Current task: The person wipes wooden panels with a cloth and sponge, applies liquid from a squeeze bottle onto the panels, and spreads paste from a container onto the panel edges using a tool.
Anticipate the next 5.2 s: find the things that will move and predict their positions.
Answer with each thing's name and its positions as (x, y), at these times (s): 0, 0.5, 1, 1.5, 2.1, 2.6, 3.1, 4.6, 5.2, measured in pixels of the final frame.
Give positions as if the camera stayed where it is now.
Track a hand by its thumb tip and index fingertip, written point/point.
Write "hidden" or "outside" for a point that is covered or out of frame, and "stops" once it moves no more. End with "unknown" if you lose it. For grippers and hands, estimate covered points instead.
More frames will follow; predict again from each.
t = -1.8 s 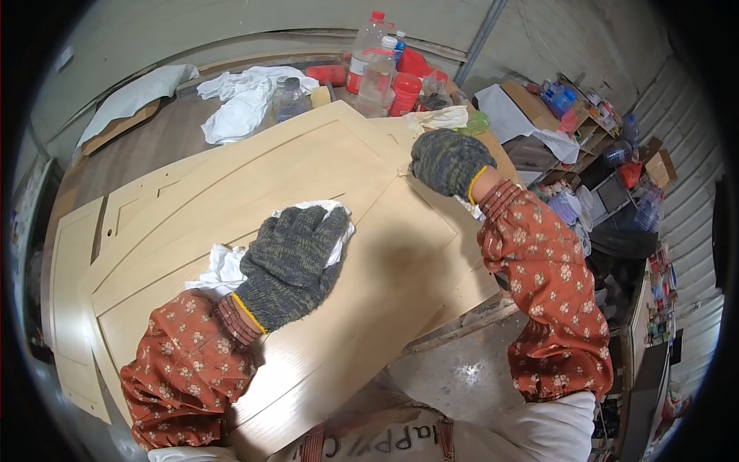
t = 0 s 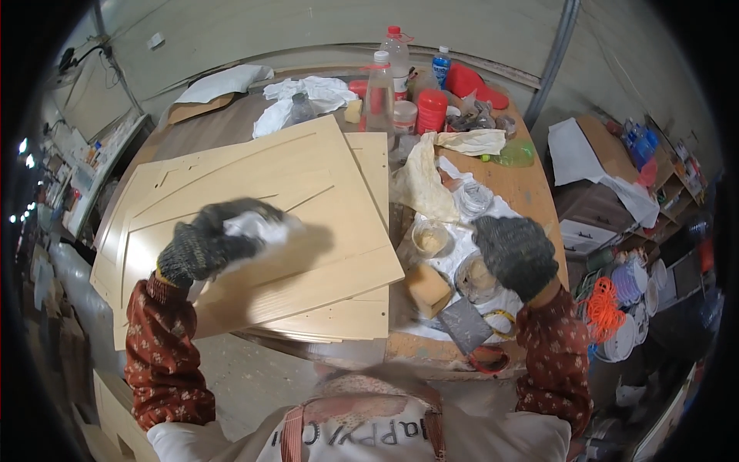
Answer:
white wiping cloth: (248, 234) (189, 272) (183, 277) (183, 278) (190, 276) (193, 276) (194, 277) (251, 173) (247, 175)
grooved wooden panel: (260, 225) (247, 234) (229, 244) (215, 245) (217, 247) (211, 246) (213, 248) (238, 224) (236, 220)
yellow sponge: (426, 288) (426, 288) (439, 239) (331, 172) (365, 238) (326, 128) (343, 187) (376, 150) (354, 127)
left hand: (249, 258)/(257, 223) (204, 268)/(204, 237) (219, 260)/(208, 235) (222, 268)/(207, 236) (230, 285)/(213, 236) (235, 288)/(222, 238) (235, 289)/(223, 242) (280, 185)/(286, 159) (280, 187)/(286, 160)
right hand: (486, 229)/(486, 221) (437, 252)/(450, 235) (438, 261)/(443, 215) (346, 184)/(322, 150) (376, 248)/(340, 220) (328, 138)/(319, 109) (354, 195)/(327, 164) (369, 158)/(388, 124) (355, 140)/(365, 110)

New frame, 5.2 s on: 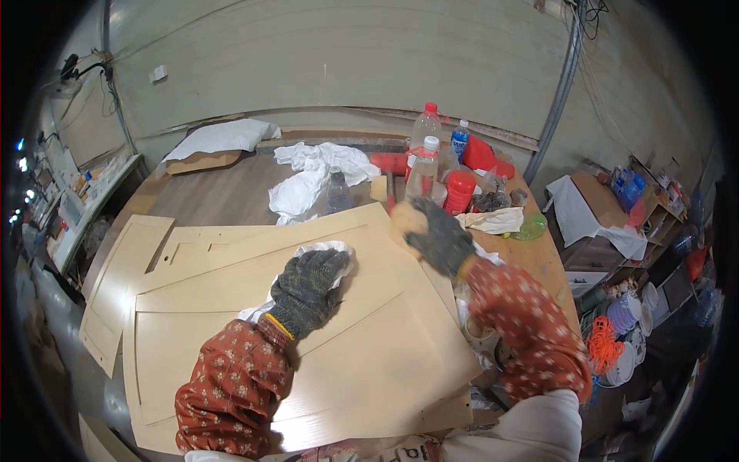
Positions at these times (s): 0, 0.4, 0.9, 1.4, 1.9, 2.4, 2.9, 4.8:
white wiping cloth: (304, 270) (306, 271) (308, 276) (317, 237) (413, 242) (432, 300) (407, 398) outside
grooved wooden panel: (300, 323) (305, 327) (294, 339) (311, 331) (286, 318) stops
yellow sponge: (410, 222) (438, 306) (376, 234) (491, 385) (550, 412) (544, 398) (543, 379) (148, 459)
left hand: (341, 286)/(350, 258) (341, 285)/(350, 255) (349, 284)/(353, 254) (348, 235)/(355, 216) (431, 261)/(438, 244) (456, 318)/(461, 305) (451, 414)/(464, 394) outside
right hand: (412, 236)/(419, 203) (436, 318)/(431, 282) (385, 244)/(376, 218) (488, 407)/(499, 370) (534, 431)/(575, 405) (536, 417)/(570, 387) (536, 400)/(568, 360) (165, 461)/(140, 447)

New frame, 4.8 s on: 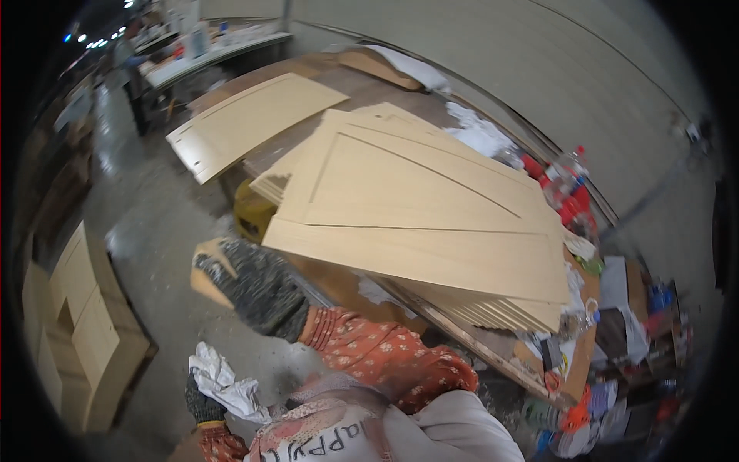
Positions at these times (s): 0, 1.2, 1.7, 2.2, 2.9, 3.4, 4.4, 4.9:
white wiping cloth: (225, 383) (523, 288) (309, 225) (494, 281) (328, 236) (327, 229) (531, 335) (500, 313)
grooved wooden panel: (427, 214) (427, 214) (427, 214) (427, 214) (427, 214) (427, 214) (427, 214) (455, 230)
yellow sponge: (215, 273) (541, 325) (546, 330) (551, 335) stops
clear plastic wrap: hidden hidden hidden hidden (551, 235) (568, 283) (567, 295) (566, 302)
left hand: (203, 363)/(211, 348) (519, 324)/(544, 305) (305, 267)/(314, 230) (472, 331)/(499, 301) (312, 283)/(350, 254) (309, 279)/(345, 246) (451, 289)/(462, 253) (489, 313)/(509, 278)
right hand: (236, 285)/(216, 253) (530, 337)/(552, 315) (542, 330)/(550, 323) (558, 259)/(564, 254) (541, 242)/(556, 235) (564, 290)/(583, 265) (558, 308)/(557, 294) (517, 315)/(530, 286)

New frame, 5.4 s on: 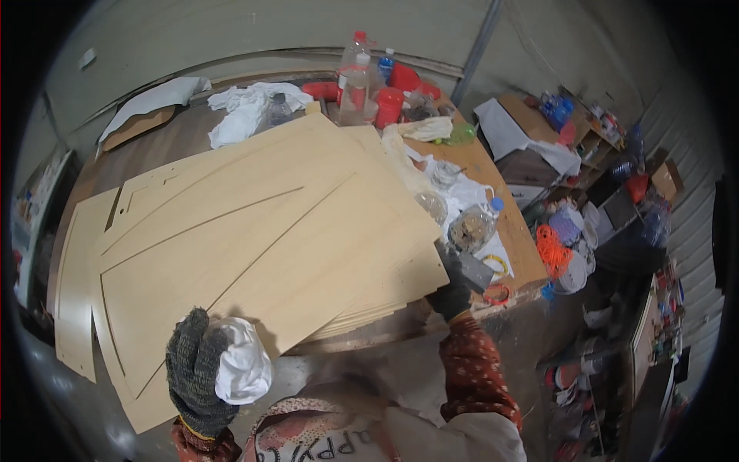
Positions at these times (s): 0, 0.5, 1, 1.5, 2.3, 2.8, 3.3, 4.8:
white wiping cloth: (240, 360) (237, 362) (220, 363) (217, 360) (272, 327) (271, 215) (279, 229) (143, 320)
grooved wooden panel: (266, 254) (260, 251) (252, 253) (246, 247) (242, 247) (234, 242) stops
yellow sponge: (426, 236) (413, 212) (403, 195) (422, 202) (403, 282) (455, 245) (476, 217) hidden
left hand: (214, 354)/(203, 328) (235, 365)/(216, 337) (226, 363)/(208, 338) (229, 358)/(222, 331) (306, 333)/(321, 309) (291, 201)/(281, 200) (286, 207)/(275, 203) (106, 389)/(112, 386)
right hand: (425, 271)/(432, 249) (423, 220)/(433, 194) (399, 221)/(400, 191) (428, 216)/(420, 198) (411, 302)/(415, 277) (457, 260)/(464, 238) (469, 233)/(488, 214) (338, 217)/(349, 174)

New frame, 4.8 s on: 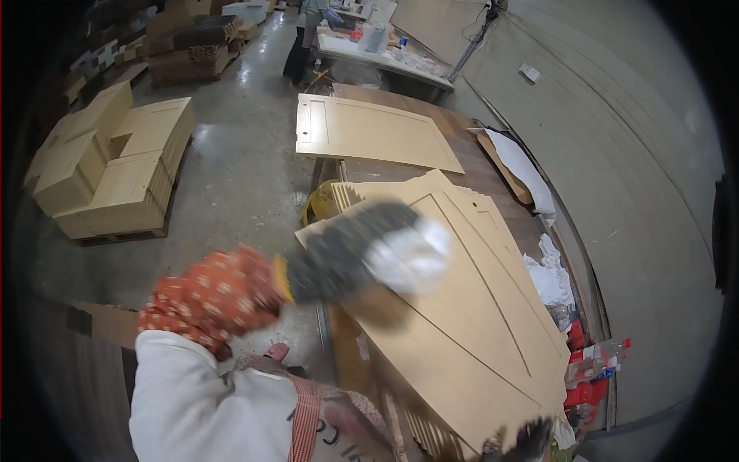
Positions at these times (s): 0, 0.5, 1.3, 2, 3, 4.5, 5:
white wiping cloth: (409, 254) (412, 269) (380, 227) (514, 461) (506, 388) stops
grooved wooden panel: (462, 306) (461, 316) (456, 312) (439, 336) (419, 312) (437, 305) (442, 298)
left hand: (399, 244)/(409, 259) (313, 263)/(326, 229) (313, 275)/(335, 263) (283, 236)/(306, 231) (275, 184)/(285, 178) (295, 276)/(303, 267) (305, 329)/(329, 323)
right hand: (532, 419)/(553, 412) (429, 295)/(450, 269) (404, 226)/(412, 209) outside (496, 461)/outside outside (478, 242)/(503, 230)

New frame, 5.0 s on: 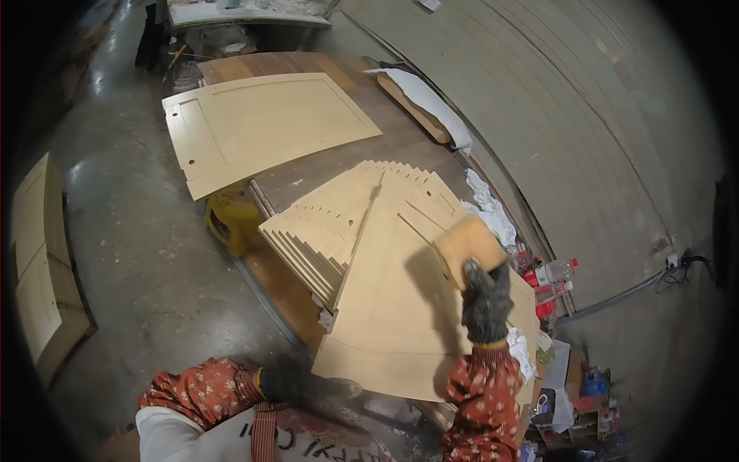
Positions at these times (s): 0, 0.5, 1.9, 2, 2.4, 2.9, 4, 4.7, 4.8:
grooved wooden panel: (421, 295) (385, 283) (388, 285) (397, 292) (405, 295) (391, 256) (401, 295) stops
yellow sponge: (469, 249) (409, 191) (409, 149) (392, 162) (389, 180) (357, 268) (290, 317) (299, 379) (299, 369)
left hand: (326, 393)/(343, 377) (349, 387)/(369, 378) (363, 403)/(372, 390) (363, 398)/(365, 383) (361, 407)/(365, 392) (356, 379)/(378, 364) (257, 362)/(259, 347) (254, 391)/(255, 355) (255, 394)/(256, 360)
right hand: (469, 265)/(484, 238) (407, 204)/(429, 180) (412, 165)/(419, 137) (397, 179)/(406, 150) (387, 198)/(401, 167) (362, 301)/(363, 257) (314, 332)/(285, 292) (291, 409)/(274, 393) (286, 407)/(270, 392)

